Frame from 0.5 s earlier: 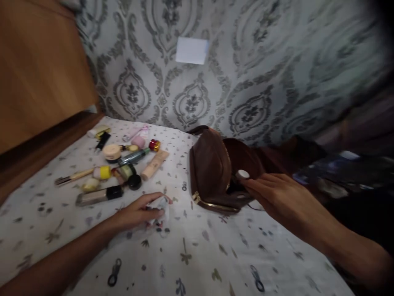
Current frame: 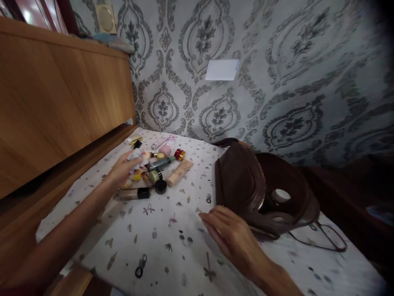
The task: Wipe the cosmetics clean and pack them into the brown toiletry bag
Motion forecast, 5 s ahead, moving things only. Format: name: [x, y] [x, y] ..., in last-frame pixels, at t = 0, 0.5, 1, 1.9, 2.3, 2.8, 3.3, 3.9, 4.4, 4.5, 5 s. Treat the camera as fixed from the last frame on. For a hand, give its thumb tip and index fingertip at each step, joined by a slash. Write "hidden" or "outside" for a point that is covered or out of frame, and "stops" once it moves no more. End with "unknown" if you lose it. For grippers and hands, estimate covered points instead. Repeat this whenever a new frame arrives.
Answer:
white wet wipe: [135, 155] [105, 151] [115, 167] [146, 228] [157, 226] [152, 229] [140, 226] [146, 237] [152, 235] [161, 231] [167, 233]
foundation bottle with black cap: [134, 194] [134, 194] [134, 194] [154, 213] [163, 213] [160, 216] [158, 210] [161, 218] [166, 212] [174, 206] [174, 207]
left hand: [146, 158]/[145, 153] [116, 153]/[114, 150] [124, 173]/[123, 169] [147, 228]/[160, 216] [161, 227]/[164, 210] [157, 226]/[163, 211] [143, 230]/[149, 219] [146, 239]/[156, 226] [158, 239]/[161, 224] [167, 235]/[168, 222] [173, 235]/[170, 203]
right hand: [207, 220]/[200, 222] [168, 220]/[163, 222] [169, 222]/[164, 223] [164, 234]/[165, 212] [160, 231]/[158, 220] [169, 235]/[167, 224] [169, 232]/[170, 212] [170, 242]/[170, 224] [170, 238]/[174, 209] [172, 235]/[179, 203] [185, 226]/[174, 215]

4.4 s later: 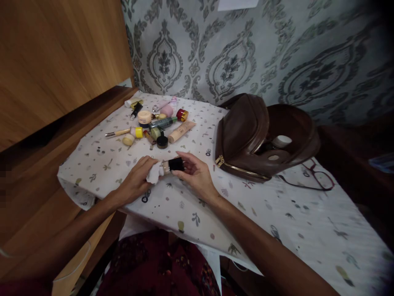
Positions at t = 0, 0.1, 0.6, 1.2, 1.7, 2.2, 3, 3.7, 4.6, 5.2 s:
white wet wipe: [155, 173] [163, 169] [167, 166] [172, 141] [174, 154] [171, 151] [166, 146] [169, 148] [180, 163] [193, 184]
foundation bottle with black cap: [169, 165] [177, 160] [179, 161] [177, 172] [181, 175] [176, 168] [178, 162] [184, 163] [187, 160] [192, 157]
left hand: [160, 175]/[163, 165] [168, 171]/[169, 163] [172, 167]/[170, 143] [179, 138]/[178, 134] [181, 149]/[184, 145] unknown
right hand: [170, 172]/[174, 154] [172, 169]/[179, 149] [183, 159]/[174, 158] [181, 162]/[173, 168] [174, 167]/[180, 175] [173, 170]/[174, 172] [176, 166]/[177, 164] [187, 156]/[182, 151] [189, 152]/[187, 153] [196, 147]/[190, 156]

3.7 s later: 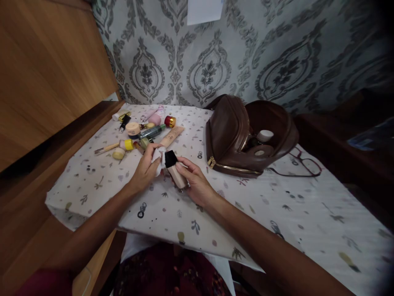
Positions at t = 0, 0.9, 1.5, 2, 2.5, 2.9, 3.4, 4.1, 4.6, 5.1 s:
white wet wipe: [158, 158] [171, 172] [186, 192] [160, 157] [160, 159] [163, 159] [184, 185] [160, 157] [172, 164] [191, 191]
foundation bottle with black cap: [175, 170] [178, 167] [183, 163] [176, 173] [178, 172] [177, 171] [181, 162] [179, 172] [183, 174] [185, 163]
left hand: [163, 153]/[165, 148] [169, 168]/[180, 157] [184, 185]/[200, 177] [161, 157]/[168, 145] [163, 152]/[170, 149] [164, 161]/[167, 148] [180, 182]/[195, 177] [160, 158]/[168, 149] [169, 167]/[178, 153] [187, 188]/[205, 180]
right hand: [176, 164]/[171, 159] [178, 159]/[177, 160] [184, 154]/[181, 163] [175, 167]/[172, 168] [177, 165]/[171, 166] [177, 163]/[174, 160] [183, 156]/[180, 160] [176, 162]/[174, 164] [179, 160]/[179, 160] [189, 152]/[182, 163]

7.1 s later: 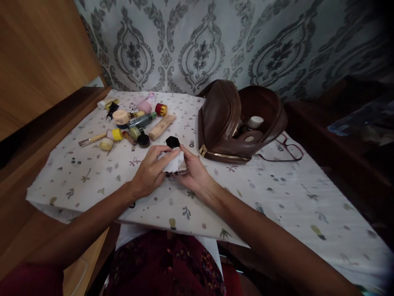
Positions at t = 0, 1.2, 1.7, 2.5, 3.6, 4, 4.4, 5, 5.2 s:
white wet wipe: [174, 162] [179, 170] [169, 158] [164, 164] [239, 166] [239, 168] stops
foundation bottle with black cap: [175, 154] [182, 151] [183, 145] [179, 147] [278, 113] [265, 120] [259, 125] [253, 131] [254, 132]
left hand: [166, 163]/[181, 150] [174, 171]/[189, 165] [167, 156]/[174, 146] [181, 170]/[169, 169] [220, 155]/[252, 146] [219, 157]/[250, 149] stops
right hand: [176, 143]/[172, 148] [182, 142]/[179, 143] [182, 137]/[184, 135] [177, 147]/[181, 136] [270, 111]/[288, 107] [256, 127]/[267, 119] [256, 131]/[262, 119] [264, 127]/[254, 129] [266, 124]/[255, 130]

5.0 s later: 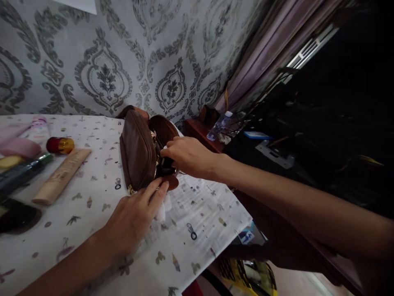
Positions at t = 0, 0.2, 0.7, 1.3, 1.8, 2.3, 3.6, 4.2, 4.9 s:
left hand: [141, 202]/[166, 183] [141, 203]/[166, 183] [140, 203]/[167, 184] [142, 206]/[167, 185] [140, 204]/[167, 184] [139, 205]/[166, 184] [137, 209]/[166, 185] [136, 205]/[165, 185] [137, 206]/[165, 186]
right hand: [172, 160]/[166, 160] [172, 157]/[167, 162] [170, 166]/[167, 163] [170, 172]/[165, 165] [171, 171]/[166, 163] [164, 169]/[163, 165] [166, 161]/[162, 144] [172, 155]/[177, 136] [169, 148]/[171, 124]

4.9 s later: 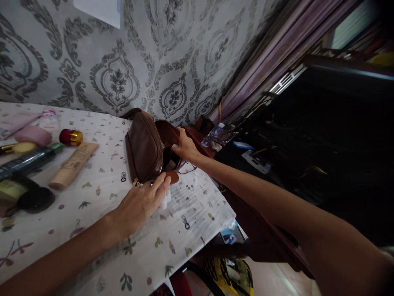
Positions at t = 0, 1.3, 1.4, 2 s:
brown toiletry bag: [153, 148] [153, 151] [154, 151] [160, 152]
right hand: [172, 148]/[176, 128] [165, 144]/[164, 142] [165, 143]/[164, 141] [174, 147]/[169, 147]

